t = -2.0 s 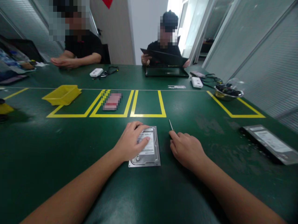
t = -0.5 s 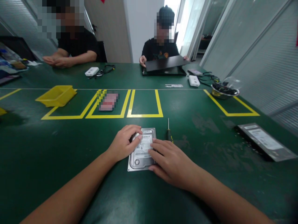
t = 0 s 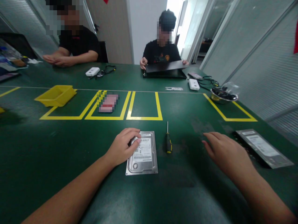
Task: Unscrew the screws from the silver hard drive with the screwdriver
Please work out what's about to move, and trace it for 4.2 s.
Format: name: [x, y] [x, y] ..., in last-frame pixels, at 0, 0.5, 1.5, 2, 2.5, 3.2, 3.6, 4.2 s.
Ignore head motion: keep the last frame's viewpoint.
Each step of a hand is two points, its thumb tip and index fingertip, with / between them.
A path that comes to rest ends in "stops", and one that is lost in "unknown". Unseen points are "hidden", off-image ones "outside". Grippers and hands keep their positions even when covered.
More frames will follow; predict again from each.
black and yellow screwdriver: [169, 141] [169, 141] [169, 141] [169, 141] [169, 141] [166, 128] [166, 127] [172, 137]
left hand: [138, 140]/[141, 139] [139, 139]/[141, 139] [139, 138]/[141, 138] [138, 138]/[141, 139] [140, 141]/[141, 141] [141, 141]/[142, 142] [146, 149]/[149, 141] [148, 148]/[152, 139]
right hand: [204, 140]/[205, 137] [238, 147]/[237, 148] [237, 153]/[237, 153] [236, 152]/[238, 157] [170, 144]/[168, 148] [161, 140]/[158, 144] [159, 141]/[157, 142] [151, 147]/[149, 150]

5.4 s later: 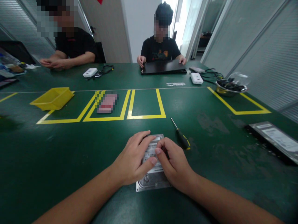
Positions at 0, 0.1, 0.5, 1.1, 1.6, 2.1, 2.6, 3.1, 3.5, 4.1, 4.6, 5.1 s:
left hand: [155, 158]/[156, 138] [155, 158]/[156, 138] [151, 154]/[155, 148] [154, 158]/[155, 158] [149, 152]/[152, 149] [140, 143]/[140, 151] [147, 144]/[148, 144] stops
right hand: [158, 149]/[158, 154] [158, 150]/[158, 154] [159, 148]/[159, 153] [157, 155]/[158, 158] [157, 158]/[151, 153] [149, 173]/[149, 171] [148, 175]/[145, 168] [148, 175]/[145, 168] [148, 176]/[143, 168] [147, 180]/[140, 164] stops

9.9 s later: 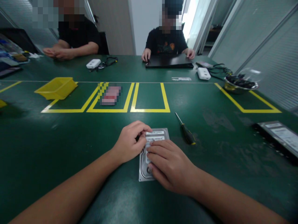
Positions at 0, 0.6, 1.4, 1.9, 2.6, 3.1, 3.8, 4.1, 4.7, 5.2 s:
left hand: [143, 135]/[151, 133] [150, 140]/[155, 138] [149, 138]/[151, 138] [146, 137]/[150, 134] [147, 135]/[149, 136] [143, 128]/[143, 131] [142, 128]/[143, 131] [142, 127]/[143, 131] [142, 128]/[143, 130] [142, 128]/[141, 131]
right hand: [150, 167]/[149, 161] [150, 176]/[158, 177] [149, 176]/[156, 176] [150, 176]/[157, 176] [150, 176]/[156, 176] [148, 182]/[143, 162] [146, 188]/[140, 156] stops

